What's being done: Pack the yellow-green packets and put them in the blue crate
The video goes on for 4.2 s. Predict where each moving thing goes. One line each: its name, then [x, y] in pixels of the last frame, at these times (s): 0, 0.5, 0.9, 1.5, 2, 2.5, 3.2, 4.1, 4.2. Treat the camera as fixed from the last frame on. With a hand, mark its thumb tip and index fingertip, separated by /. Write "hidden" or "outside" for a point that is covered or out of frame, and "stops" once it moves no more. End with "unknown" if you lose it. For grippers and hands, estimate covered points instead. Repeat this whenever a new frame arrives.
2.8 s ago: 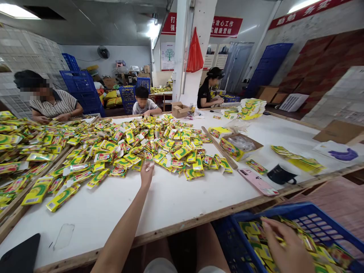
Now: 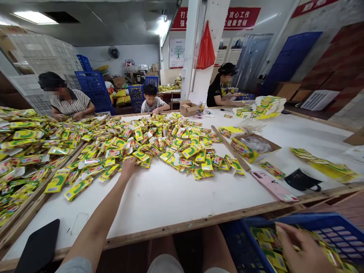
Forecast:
yellow-green packet: hidden [163, 193] [171, 204] [176, 208] [175, 210] [174, 211] [177, 210] stops
yellow-green packet: hidden [152, 182] [160, 192] stops
left hand: [136, 165]/[139, 160] [158, 181]/[152, 175] [163, 193]/[152, 183] [174, 202]/[174, 195] [173, 202]/[172, 198] [172, 203]/[169, 201] [171, 201]/[169, 190] [175, 198]/[177, 199] [175, 200]/[177, 201]
right hand: [280, 230]/[279, 227] [187, 199]/[185, 196] [174, 200]/[175, 191] [182, 206]/[180, 194] [177, 197]/[176, 198] [176, 196]/[176, 200] [181, 196]/[181, 187] [180, 196]/[180, 199] [181, 196]/[181, 200]

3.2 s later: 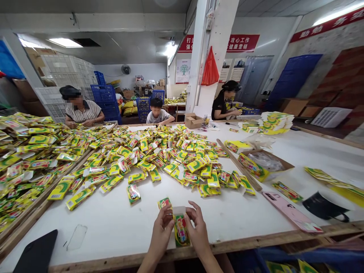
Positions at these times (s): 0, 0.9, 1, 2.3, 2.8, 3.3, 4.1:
yellow-green packet: [164, 206] [164, 206] [164, 206] [182, 230] stops
left hand: [175, 218]/[173, 205] [180, 215]/[181, 217] [179, 218]/[181, 219] [181, 222]/[183, 221] [179, 219]/[182, 217] stops
right hand: [185, 213]/[186, 203] [185, 214]/[185, 217] [185, 214]/[186, 218] [187, 218]/[184, 221] [185, 218]/[182, 218] [183, 212]/[182, 215] [183, 221]/[181, 216]

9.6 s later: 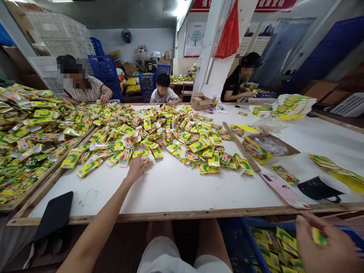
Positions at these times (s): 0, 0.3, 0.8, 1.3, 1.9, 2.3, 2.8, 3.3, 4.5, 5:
yellow-green packet: [139, 168] [139, 168] [139, 168] [139, 168] [139, 168] [138, 165] [179, 191] [180, 198] [181, 200] [204, 199]
yellow-green packet: [144, 159] [173, 179] [177, 199] [176, 201] [176, 200] [295, 233] hidden hidden hidden hidden
left hand: [147, 164]/[144, 154] [174, 181]/[167, 167] [176, 193]/[177, 188] [175, 191]/[176, 189] [173, 191]/[175, 189] [145, 169]/[136, 162] [177, 195]/[171, 181] [177, 191]/[177, 184] [178, 190]/[180, 190] [179, 188]/[182, 184]

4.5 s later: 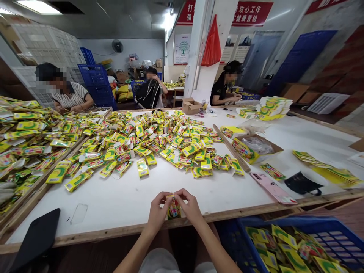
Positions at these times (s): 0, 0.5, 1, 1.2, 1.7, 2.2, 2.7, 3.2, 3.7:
yellow-green packet: [173, 207] [195, 204] [291, 241] hidden hidden hidden hidden hidden hidden
yellow-green packet: [143, 168] [143, 168] [142, 166] [145, 171] [172, 198] [175, 207] [178, 198] [177, 206] [178, 207]
left hand: [171, 197]/[173, 196] [172, 194]/[175, 190] [147, 169]/[141, 163] [147, 176]/[144, 170] [175, 201]/[167, 187] [174, 197]/[176, 197] [171, 199]/[176, 190] [173, 197]/[174, 194] [174, 196]/[176, 194]
right hand: [176, 194]/[174, 197] [200, 198]/[198, 194] [279, 225]/[277, 222] [241, 213]/[239, 210] [177, 195]/[178, 186] [180, 195]/[178, 198] [174, 200]/[173, 190] [181, 196]/[179, 194] [180, 194]/[179, 195]

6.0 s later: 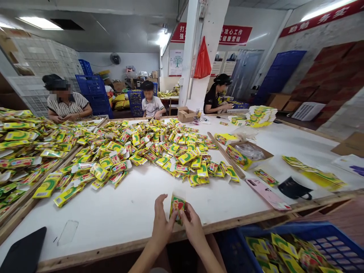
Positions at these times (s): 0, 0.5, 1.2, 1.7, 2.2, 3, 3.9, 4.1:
yellow-green packet: [178, 209] [177, 218] [177, 219] [176, 219] [322, 256] hidden hidden hidden
yellow-green packet: hidden hidden hidden hidden hidden [186, 172] [173, 213] [174, 217]
left hand: [175, 212]/[170, 197] [173, 209]/[175, 205] [174, 207]/[176, 206] [175, 210]/[178, 209] [171, 206]/[173, 205] [177, 216]/[179, 217] [172, 210]/[168, 196] [174, 210]/[173, 203]
right hand: [180, 208]/[180, 201] [179, 206]/[178, 205] [179, 205]/[177, 205] [179, 209]/[176, 208] [306, 237]/[301, 233] [181, 175]/[181, 170] [176, 210]/[175, 199] [177, 209]/[178, 197]

